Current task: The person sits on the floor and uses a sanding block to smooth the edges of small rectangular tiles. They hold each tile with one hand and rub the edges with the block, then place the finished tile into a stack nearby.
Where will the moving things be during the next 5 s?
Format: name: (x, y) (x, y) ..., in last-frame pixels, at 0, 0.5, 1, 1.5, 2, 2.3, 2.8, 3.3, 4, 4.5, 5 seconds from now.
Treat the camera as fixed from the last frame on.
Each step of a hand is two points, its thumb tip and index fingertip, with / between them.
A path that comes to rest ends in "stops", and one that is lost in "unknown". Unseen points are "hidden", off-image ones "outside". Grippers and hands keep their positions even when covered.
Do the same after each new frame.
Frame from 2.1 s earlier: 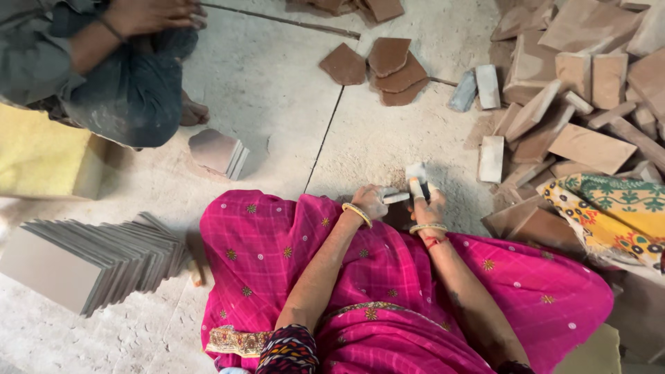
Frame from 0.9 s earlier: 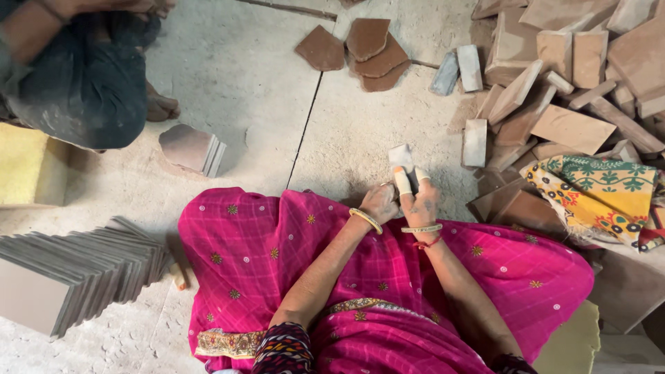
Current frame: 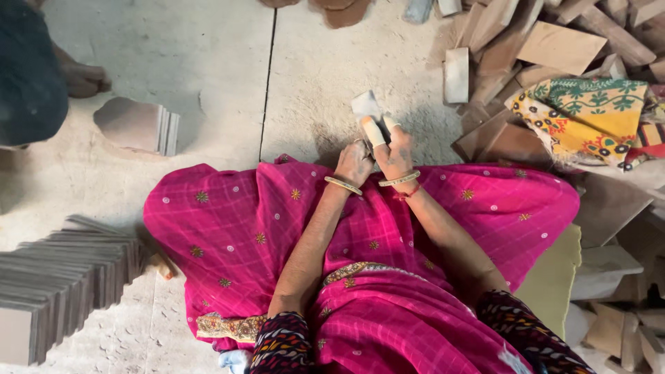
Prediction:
grey sanding block: (369, 111) (362, 108) (374, 102) (391, 97) (379, 104) (369, 114) (375, 98) (398, 88) (364, 101) (396, 97) (403, 97)
small grey-brown shaped tile: (371, 154) (358, 152) (363, 147) (373, 141) (369, 140) (367, 150) (367, 141) (375, 136) (357, 139) (373, 129) (363, 128)
left hand: (371, 153)/(373, 150) (359, 159)/(360, 147) (360, 158)/(369, 140) (373, 154)/(378, 123) (368, 153)/(369, 123) (367, 164)/(366, 150) (360, 156)/(364, 134) (365, 158)/(366, 127) (365, 152)/(365, 134) (367, 148)/(366, 124) (361, 144)/(359, 124)
right hand: (375, 129)/(378, 119) (371, 125)/(370, 117) (380, 122)/(381, 112) (390, 111)/(389, 112) (377, 113)/(379, 116) (372, 129)/(376, 118) (376, 114)/(385, 101) (400, 105)/(403, 95) (371, 115)/(367, 117) (399, 107)/(396, 107) (408, 112)/(406, 107)

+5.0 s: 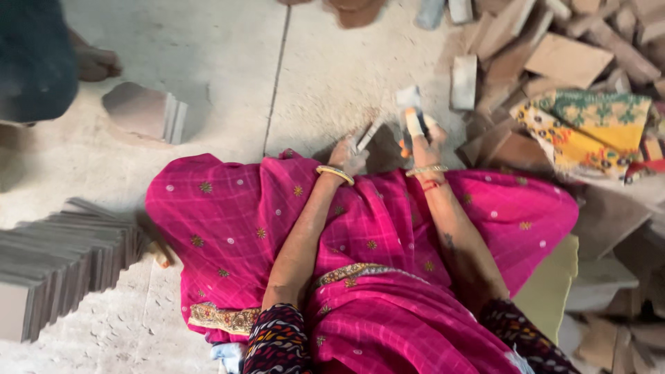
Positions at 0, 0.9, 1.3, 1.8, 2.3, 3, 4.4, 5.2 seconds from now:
grey sanding block: (410, 107) (370, 111) (356, 64) (392, 126) (381, 125) (394, 116) (405, 117) (379, 119)
small grey-brown shaped tile: (370, 136) (366, 142) (363, 142) (372, 140) (371, 154) (378, 152) (385, 142) (364, 139)
left hand: (367, 151)/(366, 131) (361, 159)/(368, 136) (364, 155)/(360, 157) (360, 155)/(369, 130) (362, 168)/(371, 147) (363, 168)/(372, 149) (374, 160)/(369, 154) (356, 154)/(361, 129)
right hand: (414, 122)/(413, 118) (372, 122)/(380, 111) (365, 75)/(367, 93) (390, 136)/(387, 136) (382, 132)/(386, 125) (396, 125)/(401, 123) (406, 128)/(402, 123) (381, 132)/(381, 129)

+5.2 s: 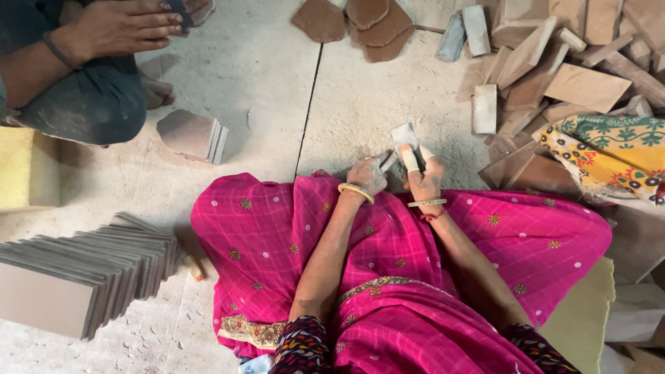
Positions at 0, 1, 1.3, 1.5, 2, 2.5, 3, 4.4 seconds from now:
grey sanding block: (406, 142) (405, 129) (404, 140) (419, 132) (404, 132) (401, 143) (413, 154) (381, 129)
small grey-brown shaped tile: (390, 162) (392, 165) (391, 159) (390, 160) (382, 165) (377, 163) (382, 159) (376, 162)
left hand: (382, 176)/(387, 153) (388, 176)/(389, 152) (385, 176)/(386, 153) (384, 176)/(385, 154) (378, 179)/(385, 154) (373, 176)/(386, 155) stops
right hand: (408, 155)/(408, 153) (409, 145)/(415, 145) (407, 148)/(408, 142) (417, 142)/(417, 137) (406, 149)/(407, 143) (401, 154)/(407, 149) (415, 161)/(419, 169) (380, 138)/(391, 136)

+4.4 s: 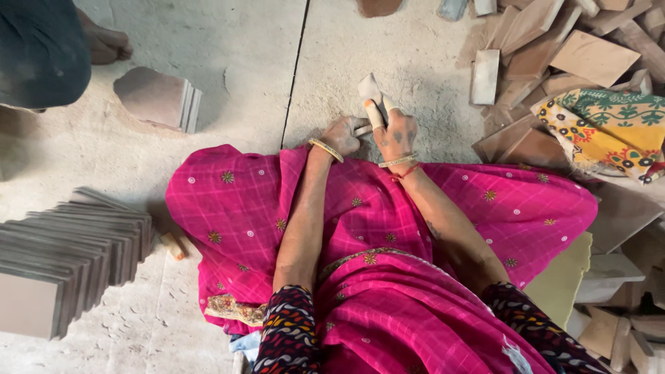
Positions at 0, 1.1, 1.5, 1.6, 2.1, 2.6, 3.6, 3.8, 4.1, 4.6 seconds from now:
grey sanding block: (372, 96) (377, 107) (375, 98) (378, 104) (375, 111) (373, 105) (378, 118) (399, 86) (385, 110) (385, 102)
small grey-brown shaped tile: (364, 130) (364, 137) (364, 130) (368, 137) (373, 143) (371, 142) (372, 149) (373, 137) (370, 142) (370, 143)
left hand: (355, 143)/(371, 128) (367, 143)/(371, 134) (365, 143)/(368, 123) (366, 153)/(368, 130) (377, 156)/(372, 124) (372, 154)/(373, 122) (368, 158)/(375, 127) (374, 150)/(372, 126) (367, 151)/(371, 131) (365, 154)/(369, 135)
right hand: (371, 106)/(382, 104) (375, 122)/(383, 114) (374, 112)/(383, 111) (379, 121)/(386, 113) (379, 124)/(381, 114) (387, 123)/(372, 105) (378, 129)/(383, 114) (399, 101)/(406, 95) (389, 119)/(395, 109) (395, 118)/(397, 104)

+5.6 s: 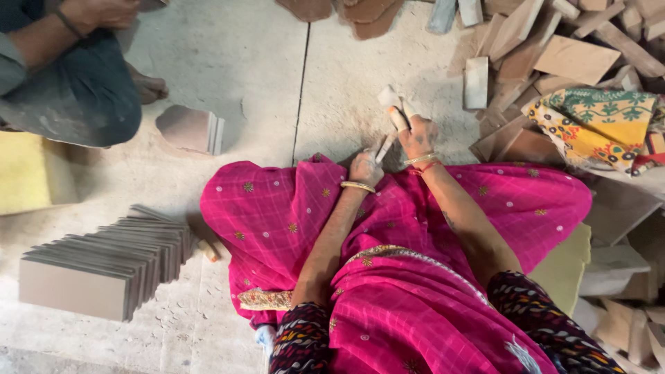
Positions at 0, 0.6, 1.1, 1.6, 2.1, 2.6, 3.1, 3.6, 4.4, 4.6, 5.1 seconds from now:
grey sanding block: (393, 104) (388, 114) (376, 136) (383, 120) (400, 97) (376, 133) (380, 128) (405, 119) (396, 131) (384, 138) (411, 138)
small grey-brown shaped tile: (386, 148) (386, 148) (373, 157) (382, 154) (385, 143) (379, 157) (381, 157) (382, 145) (387, 161) (382, 162) (368, 142)
left hand: (379, 158)/(382, 149) (380, 160)/(384, 143) (381, 160)/(382, 149) (380, 165)/(384, 137) (381, 161)/(382, 134) (378, 169)/(385, 140) (383, 162)/(385, 136) (383, 160)/(382, 136) (401, 169)/(402, 159) (396, 166)/(399, 158) (367, 138)/(363, 112)
right hand: (394, 119)/(398, 111) (387, 124)/(396, 111) (389, 145)/(391, 131) (384, 131)/(391, 127) (401, 105)/(410, 106) (379, 142)/(384, 127) (388, 140)/(378, 129) (409, 127)/(407, 125) (394, 141)/(394, 140) (396, 149)/(398, 137) (411, 142)/(411, 141)

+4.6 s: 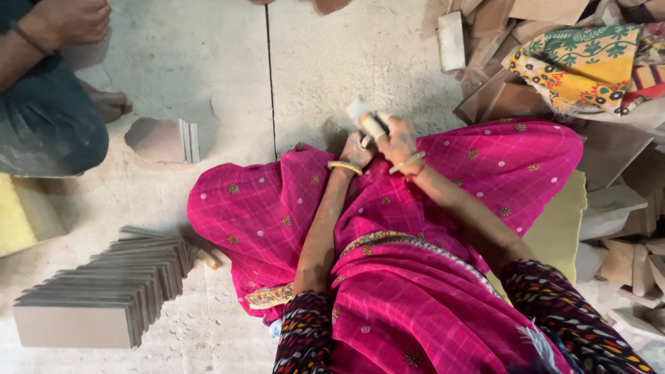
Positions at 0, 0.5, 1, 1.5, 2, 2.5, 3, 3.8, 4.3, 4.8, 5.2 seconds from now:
grey sanding block: (364, 115) (391, 111) (357, 132) (309, 125) (279, 105) (278, 96) (267, 67) (261, 93) (263, 107) (249, 73) (251, 68)
small grey-brown shaped tile: (366, 140) (347, 123) (342, 129) (311, 102) (301, 84) (294, 82) (282, 94) (276, 120) (288, 86) (279, 105) (276, 100)
left hand: (380, 142)/(383, 133) (345, 119)/(337, 91) (302, 112)/(331, 102) (260, 93)/(306, 69) (255, 85)/(292, 48) (260, 91)/(286, 52) (258, 94)/(275, 61) (257, 97)/(266, 68) (246, 103)/(273, 66) (240, 102)/(270, 60) (241, 104)/(272, 62)
right hand: (377, 124)/(378, 111) (391, 115)/(391, 113) (361, 142)/(364, 124) (314, 149)/(316, 128) (292, 147)/(289, 108) (287, 141)/(289, 97) (275, 121)/(281, 78) (276, 139)/(275, 97) (282, 141)/(277, 104) (264, 135)/(264, 93) (267, 140)/(274, 101)

